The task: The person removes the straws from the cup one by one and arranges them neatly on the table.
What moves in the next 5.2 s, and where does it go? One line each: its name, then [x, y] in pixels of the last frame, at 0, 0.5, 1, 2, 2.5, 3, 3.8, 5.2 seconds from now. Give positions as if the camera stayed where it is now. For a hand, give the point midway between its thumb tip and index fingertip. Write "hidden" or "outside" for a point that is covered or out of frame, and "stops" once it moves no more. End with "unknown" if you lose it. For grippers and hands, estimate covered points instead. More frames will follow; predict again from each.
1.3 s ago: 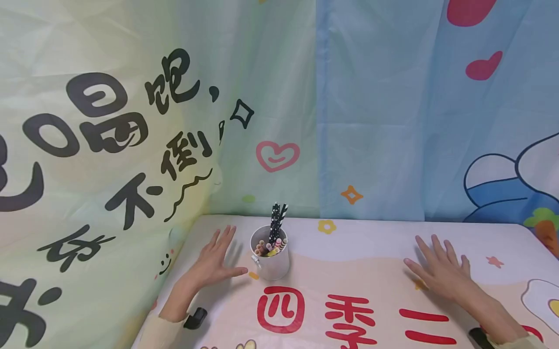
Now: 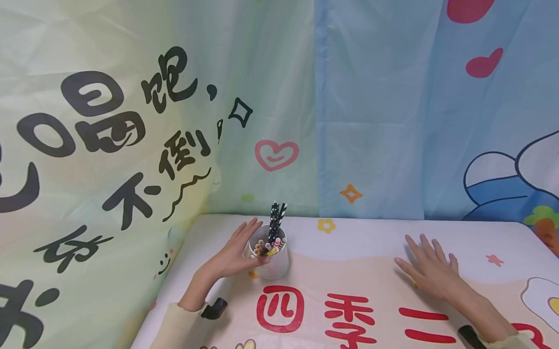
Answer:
right hand: [404, 247] [397, 246] [383, 245] [336, 251] [317, 253] [294, 248] [284, 247] [287, 242]

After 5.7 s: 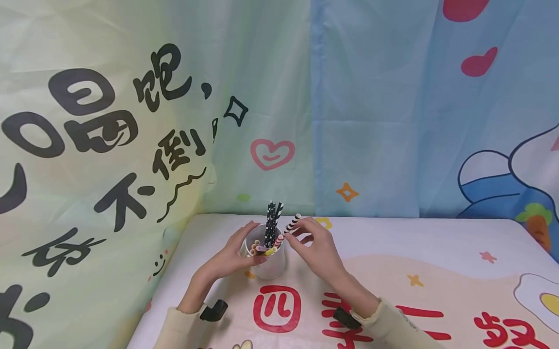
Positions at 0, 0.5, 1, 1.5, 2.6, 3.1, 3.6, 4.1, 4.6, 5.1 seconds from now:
black-and-white striped straw: [289, 226] [296, 223] [309, 215] [329, 204] [343, 231] [346, 237] stops
right hand: [293, 232] [301, 226] [319, 215] [333, 209] [335, 228] [335, 233] [337, 234] [335, 231] [333, 231] [328, 235]

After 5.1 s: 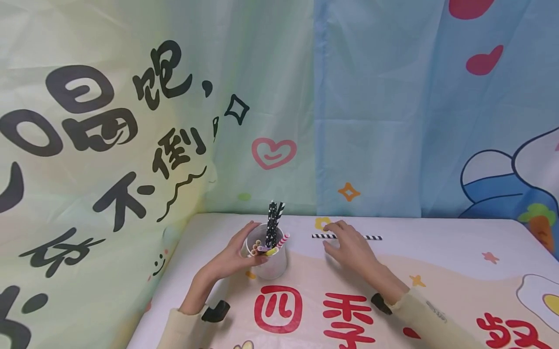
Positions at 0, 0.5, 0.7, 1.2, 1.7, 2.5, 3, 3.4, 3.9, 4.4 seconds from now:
pink-and-white striped straw: [282, 242] [282, 242] [282, 242] [282, 242] [281, 241] [282, 238] [287, 235] [292, 231] [300, 227] [322, 214]
right hand: [329, 235] [312, 242] [304, 244] [290, 244] [285, 244] [285, 241] [293, 238] [300, 232] [311, 224] [331, 213]

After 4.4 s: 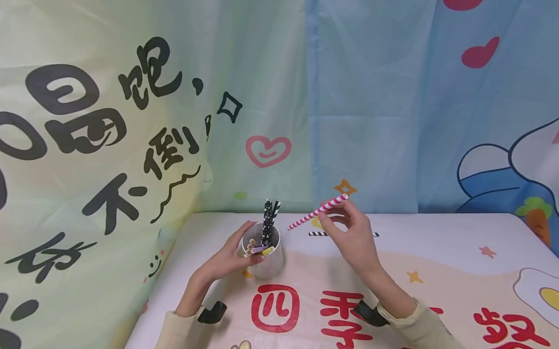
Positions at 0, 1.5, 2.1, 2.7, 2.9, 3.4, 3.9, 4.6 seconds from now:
pink-and-white striped straw: [317, 212] [341, 245] stops
right hand: [326, 212] [329, 242] [334, 239] [335, 240] [334, 240] [334, 240] [333, 239] [323, 247]

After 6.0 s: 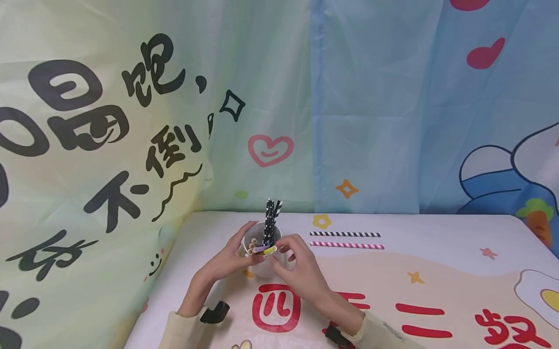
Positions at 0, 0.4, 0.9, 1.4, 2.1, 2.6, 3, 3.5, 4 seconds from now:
yellow straw: [269, 251] [269, 251] [270, 250] [270, 249] [279, 242] [287, 237] [296, 233] [315, 223] [318, 220]
right hand: [279, 251] [274, 251] [274, 251] [275, 250] [287, 240] [299, 233] [312, 226] [325, 218] [326, 225]

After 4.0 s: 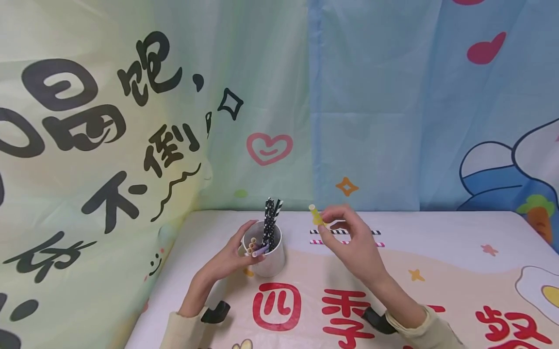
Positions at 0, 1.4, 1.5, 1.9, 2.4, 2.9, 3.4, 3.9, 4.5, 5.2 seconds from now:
yellow straw: [318, 219] [350, 258] [350, 258] [348, 253] stops
right hand: [326, 223] [337, 255] [337, 255] [334, 249] [334, 248] [334, 247] [331, 246] [317, 246] [297, 248] [271, 252]

